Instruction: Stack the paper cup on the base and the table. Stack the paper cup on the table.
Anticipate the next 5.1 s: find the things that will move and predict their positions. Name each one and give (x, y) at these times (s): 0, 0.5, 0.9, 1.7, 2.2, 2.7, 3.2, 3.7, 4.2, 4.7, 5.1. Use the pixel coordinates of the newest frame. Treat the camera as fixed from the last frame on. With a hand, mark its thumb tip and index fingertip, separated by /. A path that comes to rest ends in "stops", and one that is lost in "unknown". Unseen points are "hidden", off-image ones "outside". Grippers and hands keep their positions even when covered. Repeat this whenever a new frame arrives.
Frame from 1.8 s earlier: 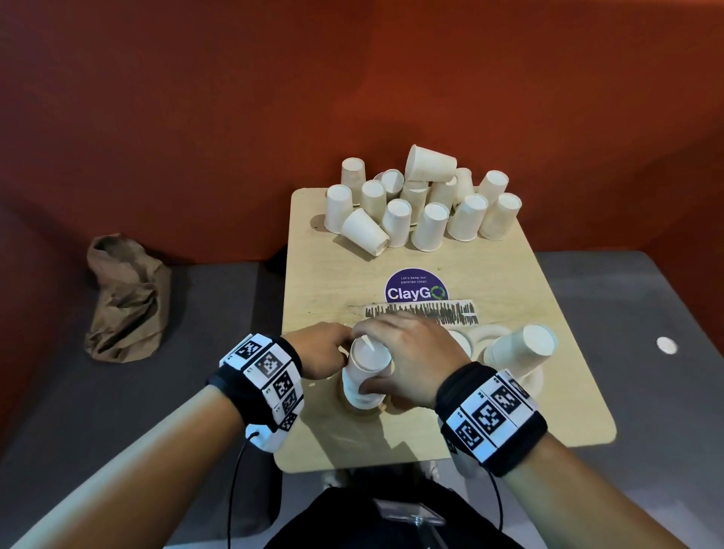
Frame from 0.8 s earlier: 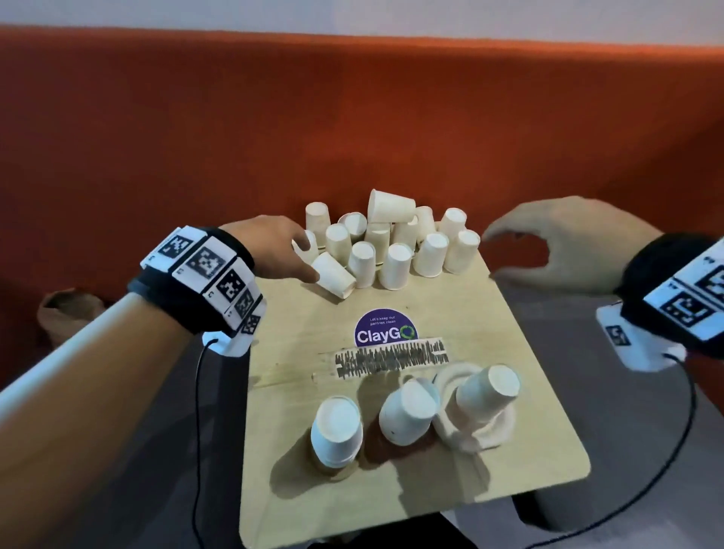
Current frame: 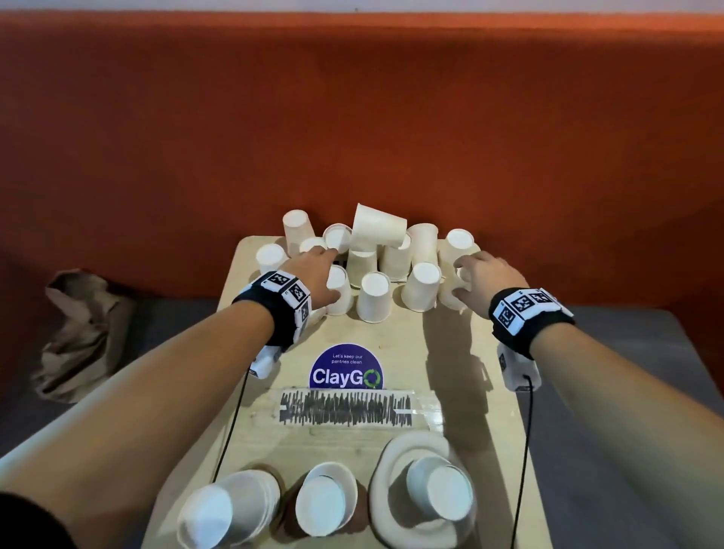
white paper cup: (339, 290) (334, 291) (329, 286) (236, 260) (222, 306) (353, 309) (435, 355) (451, 399) (475, 421) (481, 471) (463, 480)
white paper cup: (455, 290) (456, 292) (463, 300) (324, 305) (266, 347) (293, 419) (342, 392) (367, 464) hidden hidden hidden
left hand: (336, 294)/(330, 256) (339, 296)/(331, 268) (328, 292)/(317, 264) (191, 258)/(189, 219) (173, 319)/(180, 275) (325, 433)/(349, 355) (363, 416)/(397, 326) (384, 446)/(413, 396) (393, 451)/(429, 381) (414, 495)/(449, 431) (389, 486)/(419, 424)
right hand: (458, 293)/(459, 266) (464, 292)/(470, 270) (463, 304)/(477, 273) (303, 344)/(323, 248) (218, 394)/(255, 265) (276, 369)/(342, 305) (361, 431)/(430, 336) (400, 474)/(488, 390) (445, 489)/(501, 421) (456, 539)/(500, 478) (449, 543)/(484, 484)

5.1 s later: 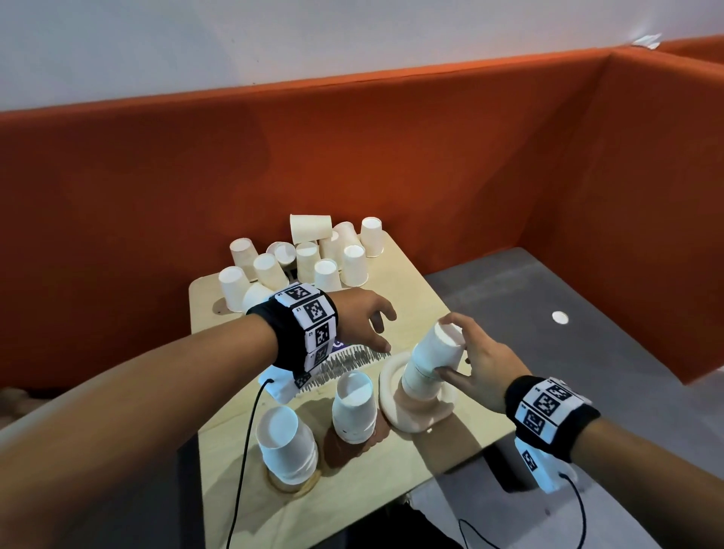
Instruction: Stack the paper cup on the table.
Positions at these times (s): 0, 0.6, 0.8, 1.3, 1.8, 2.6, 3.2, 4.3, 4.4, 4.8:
white paper cup: (436, 352) (424, 370) (424, 362) stops
white paper cup: (327, 275) (327, 275) (327, 275) (327, 275) (327, 275) (332, 269) (271, 253) (184, 381) (163, 387) (140, 396)
white paper cup: (354, 265) (354, 265) (354, 265) (354, 265) (354, 265) (360, 262) (365, 209) (224, 339) (225, 336) (220, 344)
left hand: (392, 347)/(394, 315) (385, 344)/(382, 317) (368, 331)/(366, 307) (296, 260)/(289, 243) (317, 277)/(303, 267) (343, 282)/(325, 271) (284, 270)/(262, 249) (247, 381)/(205, 320) (246, 386)/(194, 315) (124, 365)/(145, 301)
right hand: (441, 375)/(444, 325) (432, 384)/(440, 351) (443, 344)/(457, 332) (415, 241)/(412, 218) (358, 249)/(353, 224) (359, 268)/(356, 254) (371, 215)/(374, 189) (246, 344)/(231, 292) (246, 344)/(230, 292) (232, 351)/(219, 301)

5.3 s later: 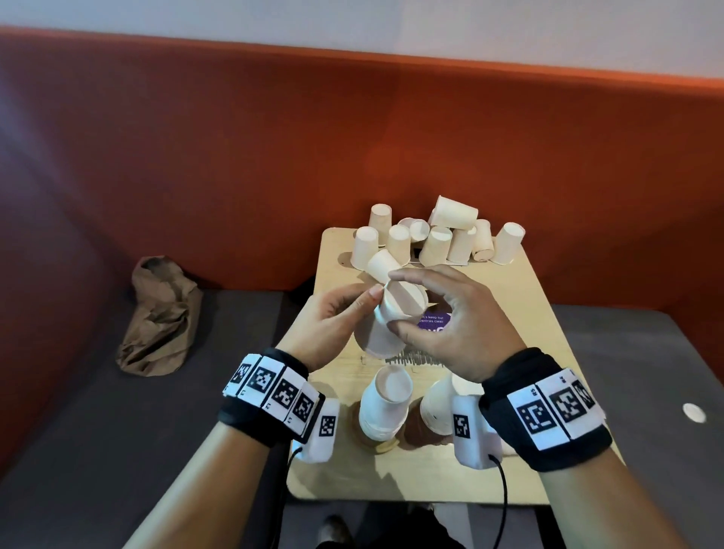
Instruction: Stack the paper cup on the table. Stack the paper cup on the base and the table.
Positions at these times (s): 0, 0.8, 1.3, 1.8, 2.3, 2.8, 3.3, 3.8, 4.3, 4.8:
white paper cup: (391, 317) (401, 364) (385, 396) stops
white paper cup: (364, 247) (364, 247) (364, 247) (364, 247) (364, 247) (364, 247) (364, 247) (368, 249) (365, 246) (382, 264)
white paper cup: (384, 266) (384, 266) (384, 266) (384, 266) (384, 266) (384, 266) (384, 266) (400, 276) (430, 279) (467, 301)
left hand: (376, 288)/(387, 298) (385, 336)/(391, 351) (380, 363)/(383, 377) (375, 335)/(377, 332) (375, 291)/(364, 283) (394, 267)/(378, 251) (365, 246)/(354, 218) (381, 250)/(369, 235) (382, 244)/(359, 231) (401, 256)/(380, 243)
right hand: (395, 327)/(389, 277) (403, 382)/(393, 331) (391, 414)/(379, 366) (409, 417)/(395, 344) (494, 328)/(486, 301) (488, 275)/(482, 260) (409, 284)/(388, 275) (418, 281)/(412, 277) (443, 292)/(441, 272) (478, 320)/(480, 295)

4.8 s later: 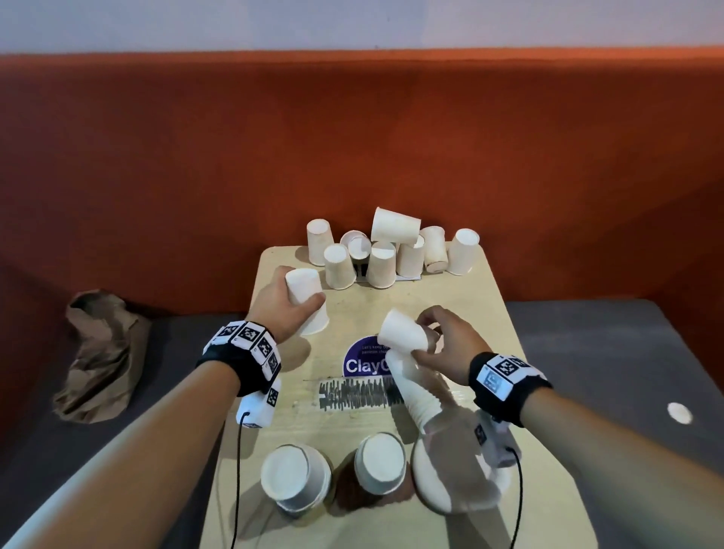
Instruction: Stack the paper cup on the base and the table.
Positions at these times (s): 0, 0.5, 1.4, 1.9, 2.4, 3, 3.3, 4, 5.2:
white paper cup: (407, 377) (407, 377) (407, 377) (407, 377) (395, 379) (478, 446) (476, 448) (473, 460) (473, 460)
white paper cup: (307, 300) (343, 327) (383, 352) hidden hidden hidden hidden hidden hidden
white paper cup: (406, 334) (423, 361) (415, 357) (366, 346) (357, 335) (428, 328) (436, 336) (409, 335) (500, 420)
stack of white paper cups: (428, 409) (428, 409) (428, 409) (428, 409) (412, 410) (460, 455) (458, 456) stops
left hand: (321, 293)/(301, 277) (352, 367)/(343, 300) (385, 395)/(415, 287) (351, 380)/(358, 340) (360, 370)/(351, 327) (442, 373)/(423, 317) (447, 387)/(431, 326) (396, 397)/(401, 326) (538, 487)/(503, 423)
right hand: (416, 358)/(419, 327) (434, 386)/(428, 347) (426, 383)/(434, 329) (395, 361)/(410, 349) (387, 390)/(408, 362) (468, 485)/(487, 429) (461, 489)/(495, 402) (420, 407)/(465, 315) (527, 470)/(519, 417)

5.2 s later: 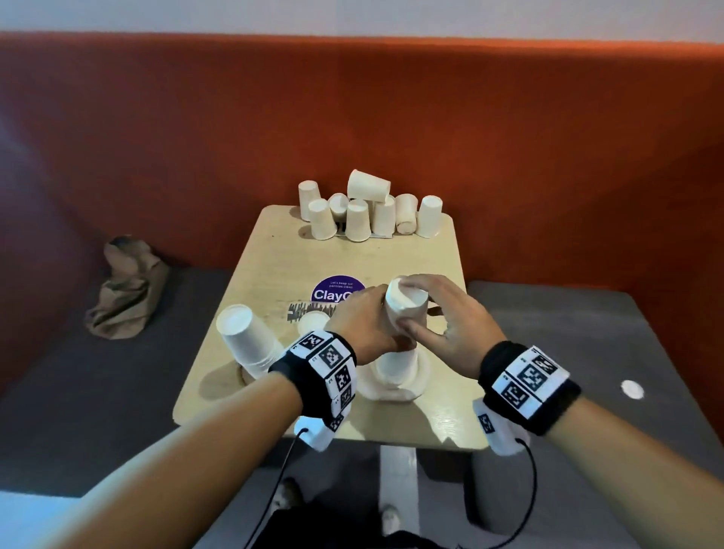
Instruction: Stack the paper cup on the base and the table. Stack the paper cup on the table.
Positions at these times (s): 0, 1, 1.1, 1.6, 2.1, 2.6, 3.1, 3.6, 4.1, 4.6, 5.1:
white paper cup: (405, 306) (396, 346) (394, 347) (397, 355) stops
white paper cup: (321, 218) (321, 218) (321, 218) (321, 218) (321, 218) (321, 218) (321, 218) (323, 217) (318, 214) (302, 194) (261, 197)
white paper cup: (369, 187) (369, 187) (369, 187) (369, 187) (369, 187) (369, 187) (369, 187) (366, 183) (367, 182) (342, 201) (319, 188)
left hand: (416, 342)/(405, 305) (393, 378)/(394, 337) (379, 372)/(385, 335) (234, 299)/(254, 270) (234, 207)/(234, 174) (280, 196)/(282, 181) (310, 218)/(300, 210) (329, 225)/(314, 202) (323, 217)/(309, 199) (311, 171)/(308, 189) (267, 217)/(267, 193)
right hand: (405, 322)/(403, 284) (396, 359)/(399, 329) (398, 357)/(399, 329) (430, 298)/(435, 284) (378, 216)/(382, 198) (372, 212)/(378, 193) (379, 202)/(388, 179) (375, 197)/(382, 179) (374, 197)/(387, 172) (354, 215)/(359, 189) (331, 201)/(338, 174)

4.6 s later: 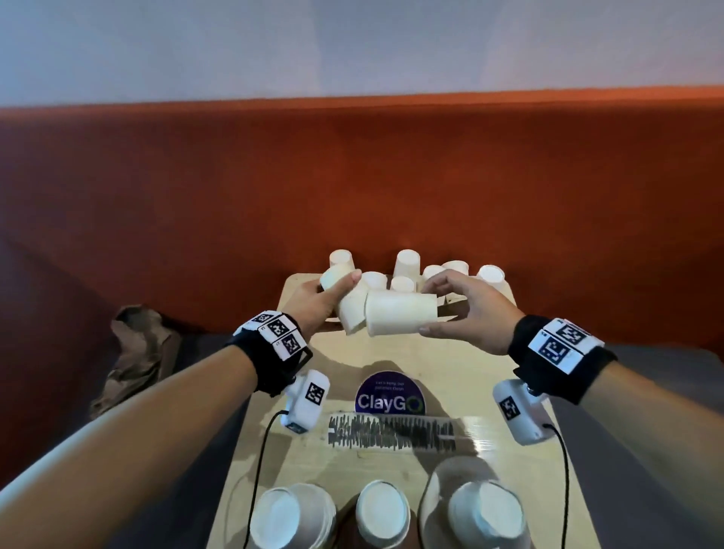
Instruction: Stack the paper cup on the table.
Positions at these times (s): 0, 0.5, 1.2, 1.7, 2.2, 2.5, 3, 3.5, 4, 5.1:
white paper cup: (346, 298) (300, 313) (292, 354) hidden hidden hidden hidden hidden hidden hidden
white paper cup: (402, 312) (385, 310) (356, 344) (355, 421) (392, 485) (387, 502) stops
left hand: (359, 271)/(350, 284) (308, 344)/(304, 302) (296, 296)/(313, 257) (303, 398)/(313, 403) (339, 479)/(343, 459) (344, 485)/(348, 454) (344, 469)/(352, 433) (347, 435)/(351, 401) (350, 324)/(345, 313) (444, 295)/(443, 263)
right hand: (420, 334)/(424, 297) (400, 337)/(407, 298) (363, 384)/(375, 327) (342, 467)/(340, 405) outside/(361, 475) outside/(366, 486) outside/(364, 487) outside/(367, 460) (476, 365)/(484, 319) (486, 299)/(488, 281)

